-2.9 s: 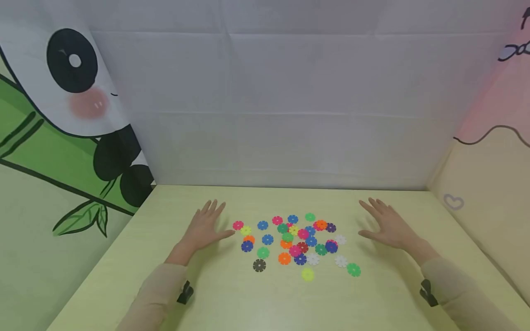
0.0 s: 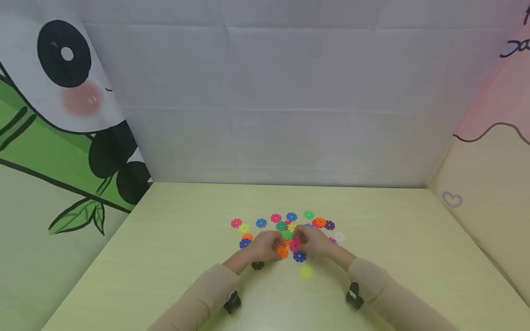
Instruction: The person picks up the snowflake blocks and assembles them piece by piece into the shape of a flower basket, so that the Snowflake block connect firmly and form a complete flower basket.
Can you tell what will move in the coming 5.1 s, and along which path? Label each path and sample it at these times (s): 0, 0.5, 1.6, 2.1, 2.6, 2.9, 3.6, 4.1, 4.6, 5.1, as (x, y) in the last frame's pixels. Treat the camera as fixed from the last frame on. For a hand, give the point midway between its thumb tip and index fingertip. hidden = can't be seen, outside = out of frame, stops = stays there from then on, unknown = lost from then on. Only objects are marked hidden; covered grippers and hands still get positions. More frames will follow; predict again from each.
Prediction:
orange snowflake block: (282, 251) (280, 234) (283, 231) (283, 233) (283, 234) (277, 236) (278, 235) (286, 232) stops
pink snowflake block: (295, 246) (299, 230) (292, 227) (291, 229) (290, 229) (281, 228) (282, 227) (289, 223) stops
dark green snowflake block: (320, 247) (320, 247) (320, 247) (320, 247) (320, 247) (320, 247) (320, 244) (307, 227) (299, 227) (295, 231)
left hand: (276, 252) (274, 231) (277, 229) (276, 229) (275, 232) (268, 233) (269, 233) (277, 230) stops
right hand: (286, 243) (291, 229) (286, 227) (285, 229) (293, 229) (310, 241) (312, 244) (301, 228) (293, 227) (290, 230)

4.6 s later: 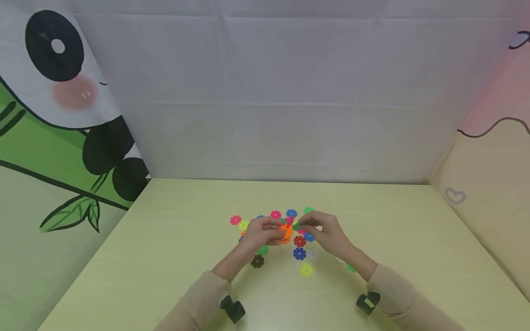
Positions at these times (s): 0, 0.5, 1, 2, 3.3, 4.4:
dark blue snowflake block: hidden hidden hidden (335, 237) (293, 237) (294, 225)
right hand: (292, 226) (288, 229) (287, 232) (326, 237) (285, 237) (300, 226)

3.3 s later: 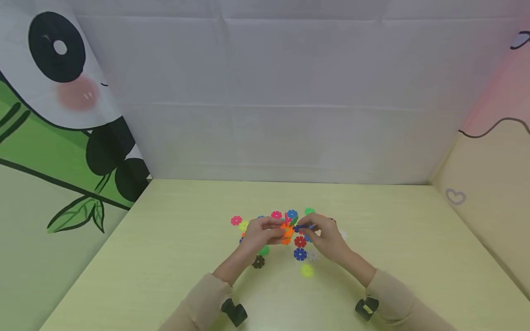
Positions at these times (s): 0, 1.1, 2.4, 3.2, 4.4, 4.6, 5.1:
orange snowflake block: (287, 231) (289, 219) (288, 222) (292, 219) (282, 234) (284, 235) (287, 231)
dark green snowflake block: (293, 222) hidden hidden hidden (274, 225) stops
dark blue snowflake block: (299, 229) (299, 218) (297, 216) (298, 211) (281, 222) stops
pink snowflake block: (333, 227) (333, 227) (302, 223) (301, 216) (288, 226) (290, 226) (291, 222)
white snowflake block: (313, 256) (313, 256) (313, 256) (313, 256) (313, 256) (314, 254) (304, 228)
left hand: (277, 226) (280, 217) (277, 220) (281, 216) (273, 225) (274, 227) (277, 223)
right hand: (292, 229) (305, 219) (294, 223) (293, 219) (304, 253) (304, 254) (295, 229)

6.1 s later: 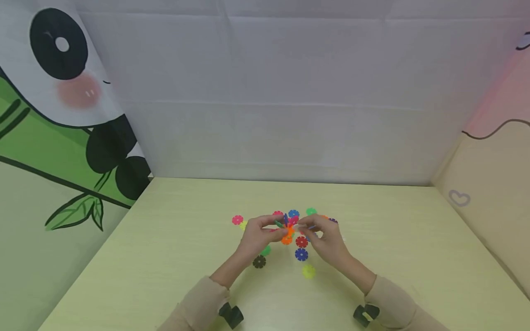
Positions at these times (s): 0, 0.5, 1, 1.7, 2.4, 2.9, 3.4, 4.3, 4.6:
orange snowflake block: (289, 232) (286, 234) (287, 245) (276, 242) (285, 238) (289, 235) (292, 235) stops
pink snowflake block: hidden hidden (274, 251) (264, 249) (274, 246) (279, 244) (282, 243) hidden hidden
dark green snowflake block: (280, 224) (277, 227) (275, 239) (273, 237) (272, 235) hidden hidden (280, 235) (281, 234)
dark blue snowflake block: (285, 220) hidden hidden (269, 233) (278, 231) (281, 227) (282, 227) (283, 226) hidden
pink snowflake block: (293, 222) (290, 224) (289, 232) (276, 231) (283, 228) (287, 224) (289, 224) hidden hidden
white snowflake block: hidden hidden hidden (341, 260) (308, 239) (300, 232) stops
left hand: (279, 223) (278, 225) (278, 231) (268, 233) (277, 230) (280, 226) stops
right hand: (291, 228) (287, 231) (288, 238) (329, 259) (301, 239) (293, 233) stops

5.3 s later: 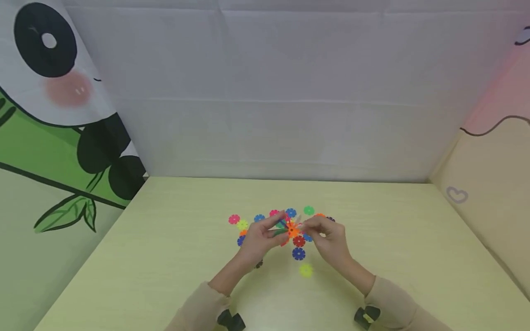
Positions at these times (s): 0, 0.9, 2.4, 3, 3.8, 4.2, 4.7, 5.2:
orange snowflake block: (291, 230) (276, 231) (287, 228) (289, 226) (282, 233) (279, 233) (282, 230) (284, 225)
pink snowflake block: (284, 242) (273, 245) (284, 241) (288, 238) (284, 246) (281, 246) (285, 243) (289, 238)
dark blue snowflake block: hidden (266, 230) (275, 226) (277, 225) (270, 234) (267, 235) (270, 233) (272, 229)
pink snowflake block: hidden (271, 224) (281, 219) (283, 220) (273, 226) (269, 226) (274, 224) (276, 222)
white snowflake block: (297, 220) hidden (287, 216) (289, 214) (279, 221) (275, 223) (278, 219) (279, 216)
white snowflake block: (301, 227) hidden (295, 220) (297, 219) (288, 222) (285, 223) (287, 220) (288, 215)
light green snowflake block: (353, 268) (353, 268) (299, 228) (299, 224) (293, 230) (289, 231) (292, 227) (294, 220)
white snowflake block: (337, 239) (337, 239) (337, 239) (337, 239) (337, 239) (338, 237) (324, 228) (296, 230)
left hand: (281, 222) (269, 226) (277, 221) (277, 217) (274, 224) (273, 226) (275, 222) (276, 217)
right hand: (296, 228) (332, 249) (292, 228) (293, 227) (319, 226) (327, 236) (314, 228) (288, 231)

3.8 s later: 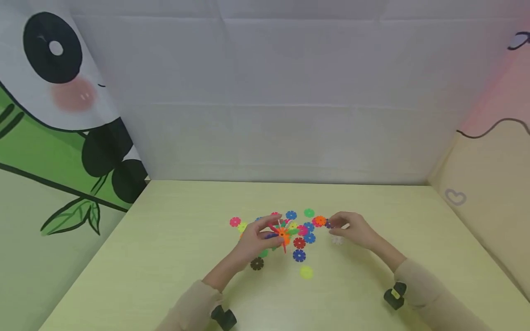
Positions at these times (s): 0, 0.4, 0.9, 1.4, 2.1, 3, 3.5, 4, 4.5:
pink snowflake block: (285, 247) (282, 247) (285, 244) (289, 240) (290, 237) (274, 247) (276, 249) stops
light green snowflake block: (294, 232) (290, 233) (293, 229) (295, 222) (293, 220) (283, 231) (285, 233) (291, 236) (290, 236)
white snowflake block: (336, 240) (337, 238) (323, 229) (297, 232) (293, 228) (282, 241) (284, 242) (289, 245) (288, 244)
purple snowflake block: (329, 223) (329, 223) (329, 223) (329, 223) (329, 223) (329, 224) (333, 222) (299, 218) (293, 221)
right hand: (319, 227) (327, 237) (314, 229) (289, 232) (286, 231) (321, 219) (324, 221) (291, 217) (285, 222)

